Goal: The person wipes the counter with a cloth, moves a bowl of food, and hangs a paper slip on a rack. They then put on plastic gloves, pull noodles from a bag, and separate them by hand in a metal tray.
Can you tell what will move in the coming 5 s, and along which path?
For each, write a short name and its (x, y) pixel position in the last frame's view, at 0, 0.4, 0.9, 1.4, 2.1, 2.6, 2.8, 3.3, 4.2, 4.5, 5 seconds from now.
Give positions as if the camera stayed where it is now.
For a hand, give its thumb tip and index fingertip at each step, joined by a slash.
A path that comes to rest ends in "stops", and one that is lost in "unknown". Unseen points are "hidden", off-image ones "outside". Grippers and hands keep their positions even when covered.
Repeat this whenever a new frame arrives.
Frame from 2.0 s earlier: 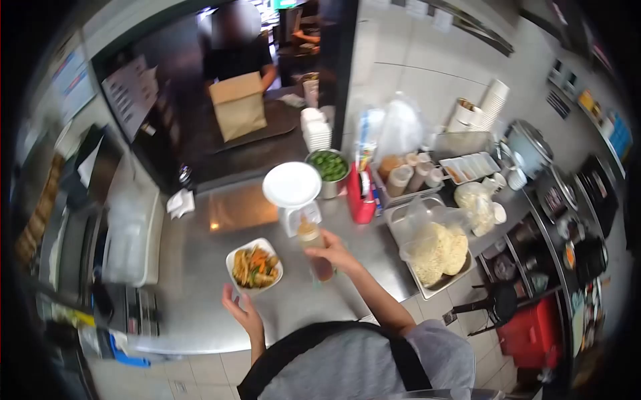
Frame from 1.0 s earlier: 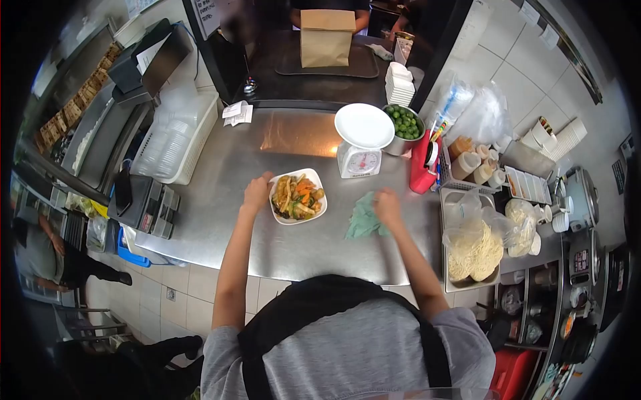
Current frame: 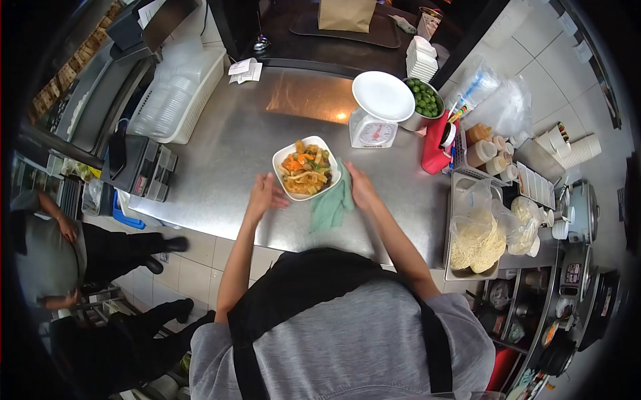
white square bowl of stir-fry: (306, 169) (306, 162) (304, 163) (306, 102) (327, 43) stops
green cloth: (332, 204) (325, 210) (353, 179) (366, 189) (367, 191) (367, 191) (370, 186) (377, 186) (368, 183) stops
small white bowl of rice: (533, 246) (533, 246) (533, 246) (533, 246) (533, 246) (532, 243) (531, 240) (571, 209) (376, 56) stops
left hand: (273, 173)/(275, 178) (287, 179)/(285, 178) (281, 178)/(279, 177) (282, 112)/(282, 113) (318, 84)/(307, 82) (340, 192)/(318, 181) (372, 203)/(361, 184) (360, 190)/(370, 174) (112, 76)/(112, 71) (113, 37)/(116, 34) (106, 22)/(110, 13)
right hand: (348, 162)/(336, 163) (334, 183)/(329, 175) (356, 164)/(353, 148) (375, 190)/(381, 181) (481, 229)/(482, 223) (523, 243)/(544, 249) (525, 240)/(543, 238) (563, 213)/(584, 204) (368, 55)/(388, 34) (362, 43)/(361, 20) (284, 177)/(283, 170)

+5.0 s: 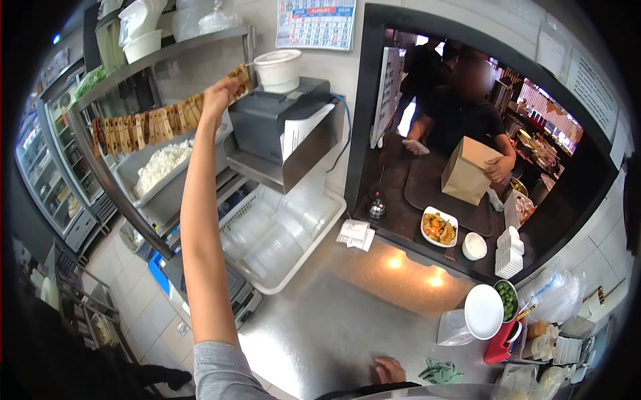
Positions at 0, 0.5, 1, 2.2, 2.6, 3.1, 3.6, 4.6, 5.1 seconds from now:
white paper order slip: (622, 184) (622, 184) (622, 184) (622, 184) (622, 184) (622, 184) (615, 171) (471, 214) (369, 232)
left hand: (229, 89)/(237, 80) (246, 87)/(243, 90) (239, 87)/(235, 87) (460, 238)/(459, 233) (443, 330)/(446, 310) (428, 370)/(431, 366) (394, 397)/(397, 389) (349, 209)/(348, 206) (364, 221)/(366, 215)
right hand: (378, 367)/(379, 360) (371, 367)/(375, 361) (373, 368)/(376, 361) (379, 369)/(381, 363) (375, 368)/(378, 361) (503, 377)/(493, 367) (615, 180)/(623, 188) (414, 391)/(422, 381) (416, 392)/(423, 382)

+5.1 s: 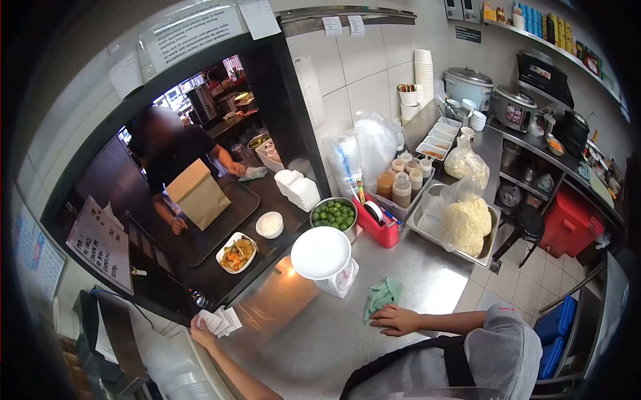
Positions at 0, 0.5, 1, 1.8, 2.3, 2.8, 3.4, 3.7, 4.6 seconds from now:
white paper order slip: (210, 321) (211, 320) (185, 338) (203, 337) (223, 337) (216, 343) stops
white paper order slip: (333, 26) (333, 26) (333, 26) (333, 26) (333, 26) (333, 26) (329, 26) (311, 40) (299, 32)
white paper order slip: (357, 25) (357, 25) (357, 25) (357, 25) (357, 25) (357, 25) (357, 25) (357, 25) (345, 37)
left hand: (200, 319)/(197, 315) (207, 320)/(203, 315) (186, 343)/(179, 335) (196, 336)/(192, 332) (218, 335)/(214, 332) (222, 337)/(206, 357) (352, 327)/(328, 336) (352, 328)/(331, 334) (353, 327)/(336, 330)
right hand: (383, 333)/(373, 325) (383, 332)/(372, 325) (381, 333)/(369, 324) (381, 333)/(370, 324) (382, 333)/(371, 324) (382, 313)/(371, 308) (337, 28)/(338, 21) (315, 44)/(313, 37) (347, 49)/(342, 41)

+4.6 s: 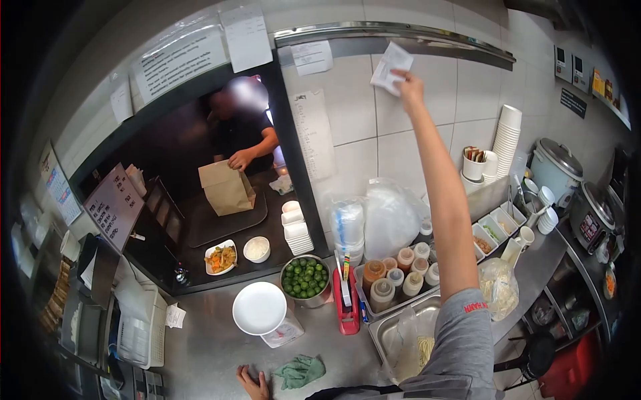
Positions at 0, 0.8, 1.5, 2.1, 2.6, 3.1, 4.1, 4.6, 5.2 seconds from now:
white paper order slip: (392, 68) (343, 61) stops
white kitchen scale: (265, 314) (265, 314) (265, 314) (293, 312) (298, 314) stops
left hand: (261, 374)/(247, 367) (301, 385)/(296, 376) (271, 372)/(259, 352) (300, 351)/(292, 334) outside unknown
right hand: (394, 86)/(391, 73) (332, 275)/(326, 271) (291, 384)/(288, 364) (297, 384)/(296, 366) (292, 384)/(290, 367) (292, 392)/(284, 375) (462, 370)/(462, 364) (429, 321)/(427, 300) (504, 323)/(479, 307)

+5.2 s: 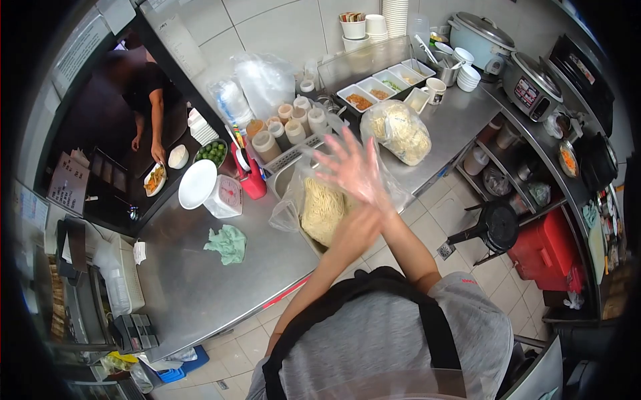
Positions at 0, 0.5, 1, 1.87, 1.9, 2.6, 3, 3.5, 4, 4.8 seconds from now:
wooden clothespin: hidden hidden hidden (173, 245) (173, 245) (173, 245) (173, 245) (185, 265) (196, 281) (42, 249)
bundle of yellow noodles: (322, 210) (322, 210) (324, 211) (310, 199) (310, 197) (305, 198) (297, 196) (283, 200) stops
left hand: (386, 224)/(380, 218) (278, 226)/(279, 217) (291, 210)/(279, 181) (298, 180)/(310, 179) (299, 183)/(309, 180) (284, 184)/(294, 179) (259, 258)/(264, 251) (184, 246)/(179, 236) (195, 287)/(194, 280) (49, 255)/(44, 256)
right hand: (375, 138)/(343, 128) (285, 213)/(275, 182) (329, 219)/(343, 180) (305, 199)/(316, 181) (306, 198)/(314, 181) (306, 204)/(284, 182) (288, 206)/(274, 192) (258, 183)/(277, 149) (160, 221)/(163, 191) (114, 286)/(115, 274)

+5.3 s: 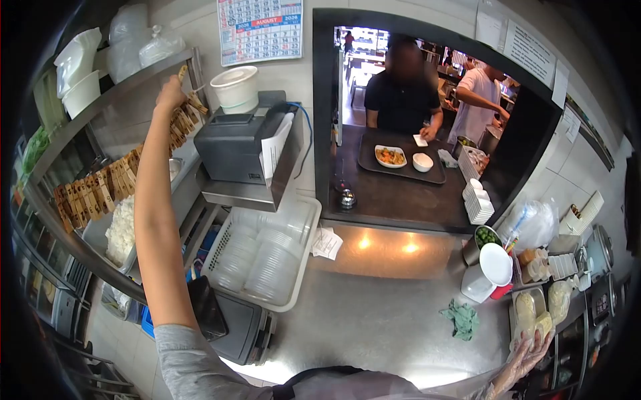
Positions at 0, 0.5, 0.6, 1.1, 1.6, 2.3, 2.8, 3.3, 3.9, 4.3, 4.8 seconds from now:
wooden clothespin: (182, 73) (181, 81) (184, 81) (190, 76) (191, 110) (192, 107) hidden hidden hidden hidden hidden
left hand: (188, 99)/(178, 84) (187, 104)/(177, 93) (188, 104)/(181, 92) (195, 91)/(187, 94) (201, 117)/(204, 112) (203, 114)/(207, 115) (184, 106)/(190, 108) (407, 338)/(432, 323) (465, 334)/(467, 328) (523, 337)/(525, 330) (527, 317)/(523, 303)
right hand: (531, 341)/(551, 333) (533, 346)/(552, 339) (533, 347)/(552, 340) (535, 346)/(554, 340) (533, 347)/(552, 341) (531, 351)/(548, 346) (534, 354)/(553, 351) (564, 356)/(579, 365) (536, 355)/(561, 337) (524, 345)/(534, 332) (556, 338)/(554, 323)

